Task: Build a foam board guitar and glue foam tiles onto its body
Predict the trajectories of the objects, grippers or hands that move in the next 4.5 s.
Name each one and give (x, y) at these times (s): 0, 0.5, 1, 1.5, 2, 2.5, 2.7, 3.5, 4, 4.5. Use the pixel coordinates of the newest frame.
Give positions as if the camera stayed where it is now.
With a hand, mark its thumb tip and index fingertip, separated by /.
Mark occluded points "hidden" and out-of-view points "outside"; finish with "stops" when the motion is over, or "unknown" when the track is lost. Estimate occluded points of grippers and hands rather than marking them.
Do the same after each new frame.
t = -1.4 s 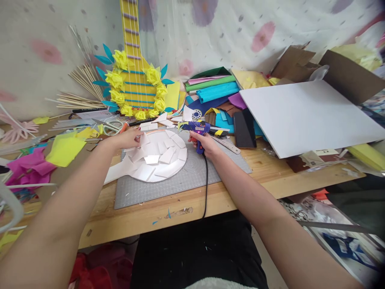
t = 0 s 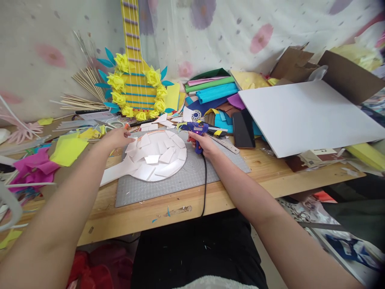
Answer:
blue hot glue gun: (196, 128) (197, 128) (197, 128) (189, 136) (193, 131) (191, 133) (189, 135) (193, 130) (197, 128) (197, 128)
small white foam tile: (131, 132) (130, 123) (163, 131) (162, 133) (165, 139) (163, 137) (161, 136) (159, 135) (159, 127) (160, 136)
left hand: (135, 140)/(131, 138) (135, 128)/(131, 129) (161, 127)/(165, 128) (160, 132)/(162, 131) (163, 135)/(166, 137) (159, 134)/(163, 133) (159, 133)/(162, 132) (155, 132)/(157, 131) (163, 129)/(159, 127) (165, 138)/(159, 135)
right hand: (187, 132)/(190, 137) (188, 132)/(190, 137) (187, 134)/(189, 136) (181, 143)/(185, 145) (184, 136)/(190, 140) (183, 138)/(191, 143) (181, 141)/(190, 146) (185, 136)/(187, 139) (188, 132)/(190, 136) (188, 131)/(191, 135)

